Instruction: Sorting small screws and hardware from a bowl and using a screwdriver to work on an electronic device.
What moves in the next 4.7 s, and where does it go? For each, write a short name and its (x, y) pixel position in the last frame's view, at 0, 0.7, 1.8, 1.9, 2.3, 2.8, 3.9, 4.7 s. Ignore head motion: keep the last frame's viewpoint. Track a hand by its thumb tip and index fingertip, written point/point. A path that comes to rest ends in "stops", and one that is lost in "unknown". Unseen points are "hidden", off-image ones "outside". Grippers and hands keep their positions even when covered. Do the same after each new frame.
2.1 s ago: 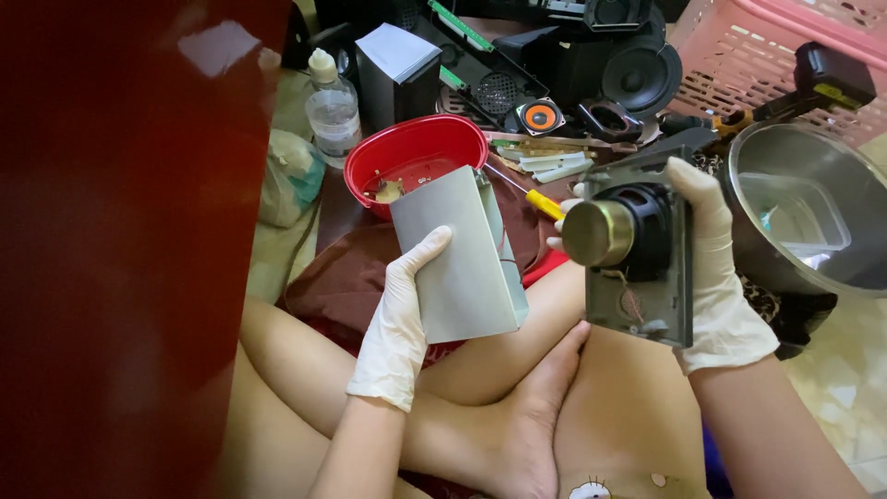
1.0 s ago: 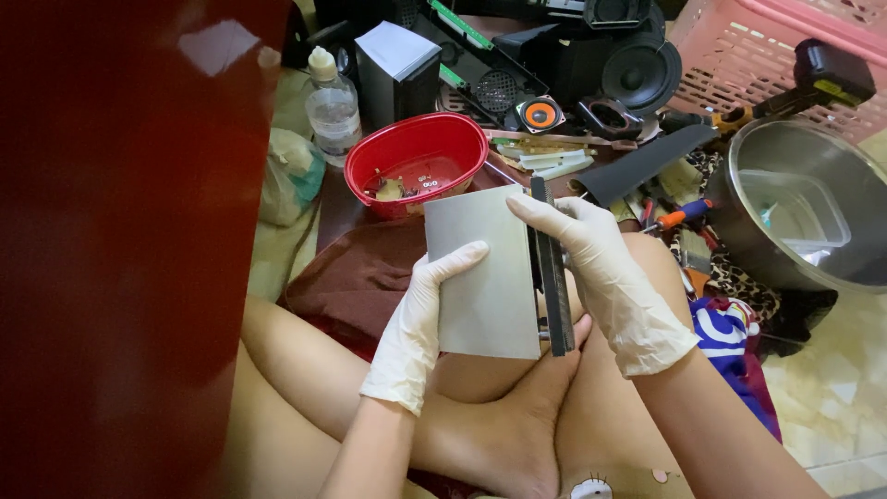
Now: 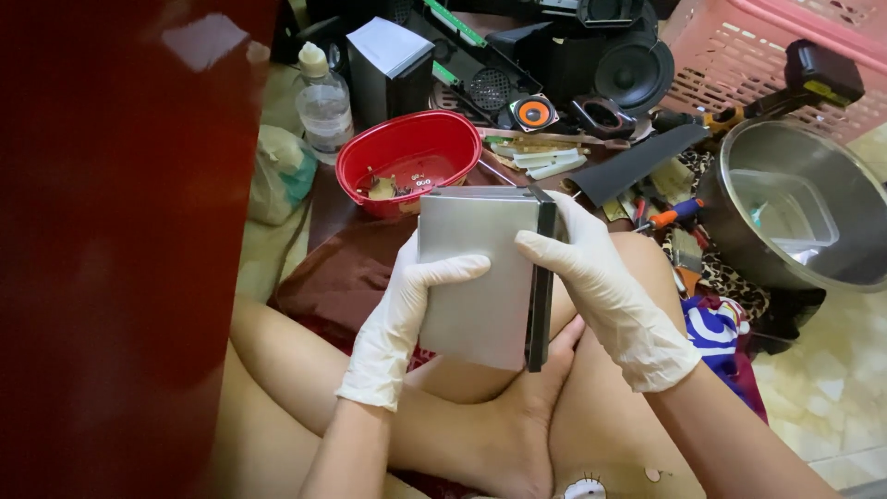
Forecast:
silver speaker housing: (475, 279) (491, 272) (503, 269) (499, 267) (498, 266) (501, 246) (487, 287) (513, 274)
black speaker front panel with driver: (541, 281) (556, 273) (573, 272) (567, 268) (564, 262) (566, 196) (499, 202) (532, 195)
left hand: (493, 269)/(469, 224) (521, 284)/(472, 232) (541, 279)/(481, 237) (538, 273)/(477, 235) (532, 254)/(465, 234) (519, 263)/(464, 239) (497, 259)/(462, 191) (531, 308)/(488, 170)
right hand: (513, 237)/(523, 194) (524, 268)/(537, 173) (543, 216)/(535, 192) (549, 212)/(531, 198) (525, 208)/(534, 205) (450, 256)/(528, 194) (469, 325)/(512, 208) (510, 332)/(541, 206)

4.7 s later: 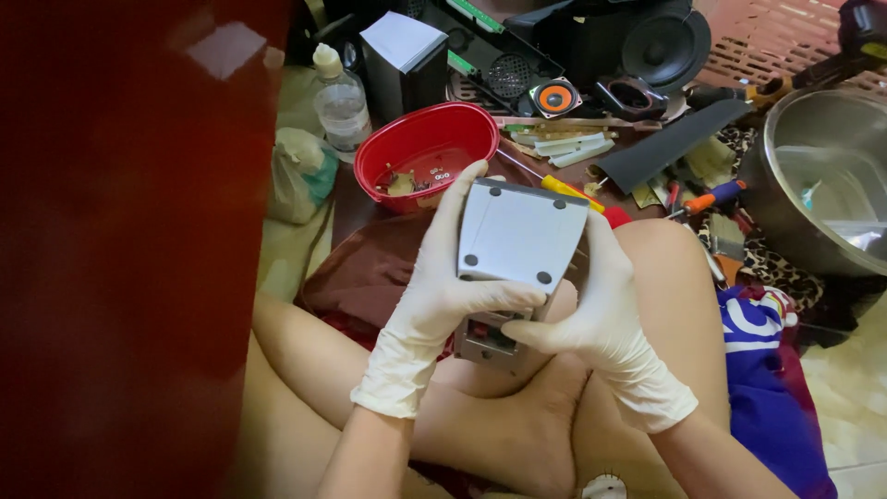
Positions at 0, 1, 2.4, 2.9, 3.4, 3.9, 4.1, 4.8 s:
silver speaker housing: (516, 274) (556, 214) (557, 232) (532, 251) (506, 273) (501, 321) (473, 304) (455, 238)
black speaker front panel with driver: (534, 191) (465, 230) (495, 187) (531, 166) (512, 192) hidden hidden hidden
left hand: (532, 310)/(488, 167) (613, 278)/(472, 218) (539, 353)/(488, 221) (540, 319)/(486, 165) (518, 290)/(475, 196) (549, 316)/(535, 289) (537, 283)/(515, 270) (476, 184)/(448, 223)
right hand: (515, 334)/(545, 201) (642, 224)/(605, 195) (588, 273)/(586, 159) (551, 322)/(554, 161) (527, 329)/(531, 200) (542, 357)/(545, 250) (496, 322)/(512, 243) (463, 224)/(474, 226)

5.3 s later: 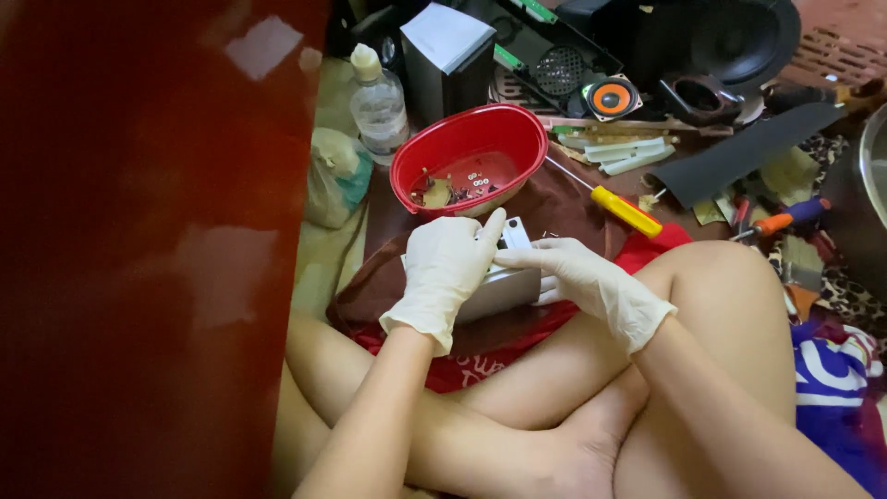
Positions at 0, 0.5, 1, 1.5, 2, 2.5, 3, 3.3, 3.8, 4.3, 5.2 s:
left hand: (505, 211)/(481, 253) (506, 219)/(480, 254) (508, 215)/(479, 249) (510, 216)/(480, 250) (512, 215)/(480, 249) (506, 218)/(480, 249) (508, 214)/(481, 243) (512, 213)/(482, 245) (509, 213)/(479, 244) (495, 216)/(478, 224) (507, 221)/(513, 207)
right hand: (493, 254)/(517, 251) (565, 239)/(579, 225) (558, 237)/(556, 225) (558, 234)/(556, 227) (555, 240)/(557, 236) (566, 232)/(569, 225) (579, 226)/(581, 217) (585, 216)/(596, 203) (587, 218)/(589, 202) (515, 203)/(512, 179) (505, 215)/(507, 182)

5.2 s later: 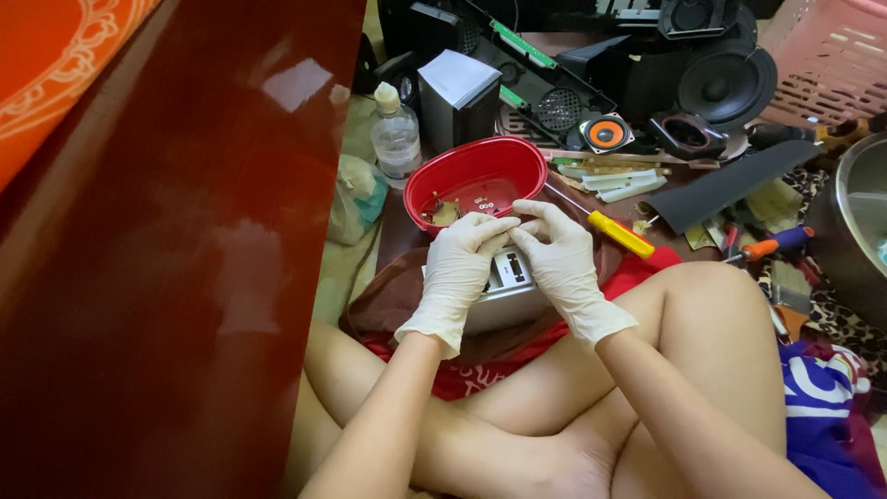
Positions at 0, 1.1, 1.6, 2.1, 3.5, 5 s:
yellow and red screwdriver: (603, 223) (605, 218) (603, 214) (703, 179) (766, 279) (755, 283)
small metal screw: (510, 229) hidden hidden hidden (560, 307) (565, 328)
left hand: (513, 239)/(519, 226) (501, 230)/(501, 226) (501, 228)/(501, 230) (494, 229)/(495, 227) (556, 323)/(558, 346) (546, 283)/(569, 348)
right hand: (511, 234)/(513, 203) (603, 221)/(613, 210) (609, 236)/(630, 222) (718, 195)/(735, 188) outside/(855, 254) (873, 240)/(847, 255)

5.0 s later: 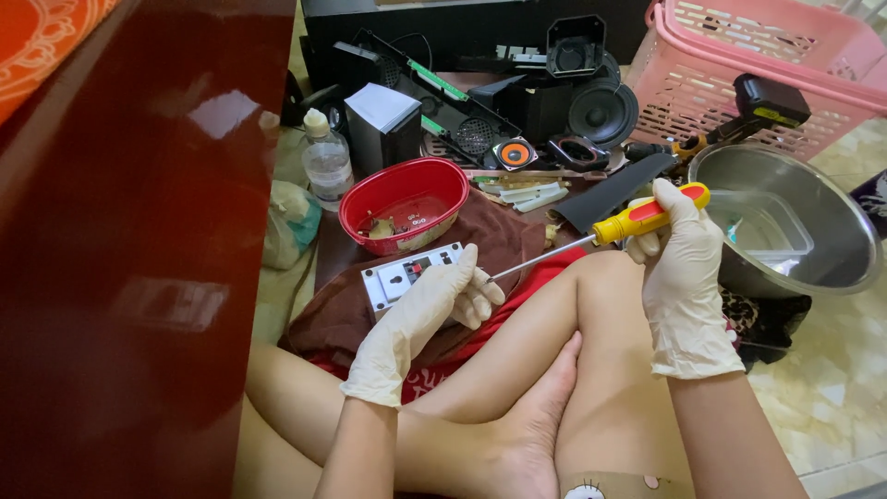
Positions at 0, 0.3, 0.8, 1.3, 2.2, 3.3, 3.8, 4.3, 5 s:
yellow and red screwdriver: (613, 229) (618, 224) (576, 194) (557, 184) (546, 193) (462, 194) (467, 196) (466, 204) (460, 206)
small metal screw: (486, 280) (484, 271) (466, 232) (462, 225) (461, 234) (451, 228) hidden hidden hidden
left hand: (469, 245)/(492, 297) (449, 244)/(477, 295) (443, 238)/(435, 252) (441, 246)/(433, 250) (444, 245)/(436, 250) (445, 231)/(436, 247) (442, 233)/(431, 247) (493, 232)/(472, 202) (479, 228)/(470, 206)
right hand: (670, 186)/(660, 198) (677, 183)/(659, 193) (621, 153)/(617, 175) (598, 149)/(591, 163) (581, 158)/(577, 171) (439, 176)/(463, 170) (447, 192)/(462, 176) (440, 179)/(473, 173) (458, 192)/(453, 170)

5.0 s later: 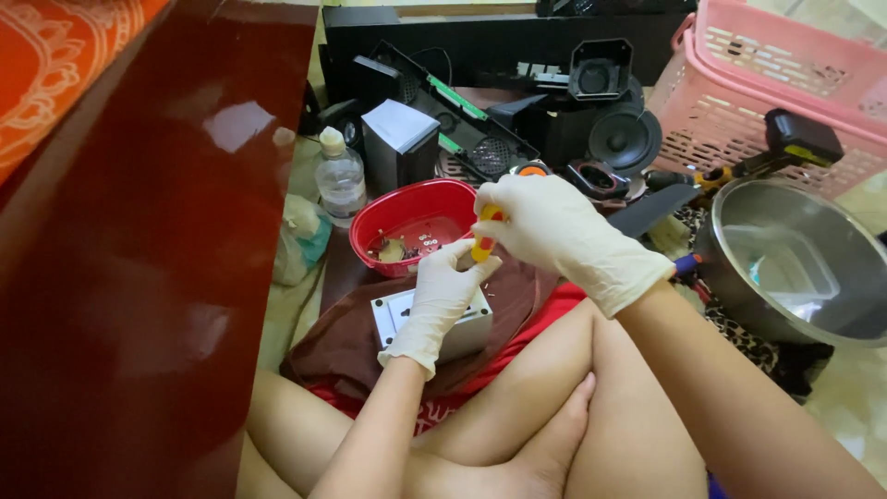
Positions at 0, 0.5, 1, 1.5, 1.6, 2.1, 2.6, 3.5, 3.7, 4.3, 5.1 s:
yellow and red screwdriver: (484, 244) (482, 252) (477, 258) (482, 260) (479, 263) (477, 261) stops
left hand: (501, 267)/(492, 242) (503, 267)/(487, 245) (498, 274)/(493, 254) (506, 278)/(494, 253) (501, 279)/(492, 255) (502, 277)/(494, 261) (494, 274)/(490, 263) (494, 273)/(487, 265) (499, 270)/(490, 255) (493, 272)/(488, 256) (497, 271)/(478, 247)
right hand: (483, 232)/(480, 208) (472, 249)/(476, 213) (472, 259)/(474, 222) (476, 252)/(478, 224) (470, 252)/(481, 234) (473, 253)/(485, 223) (474, 246)/(490, 220) (464, 243)/(483, 222) (463, 240)/(491, 225) (463, 249)/(483, 219) (452, 237)/(486, 229)

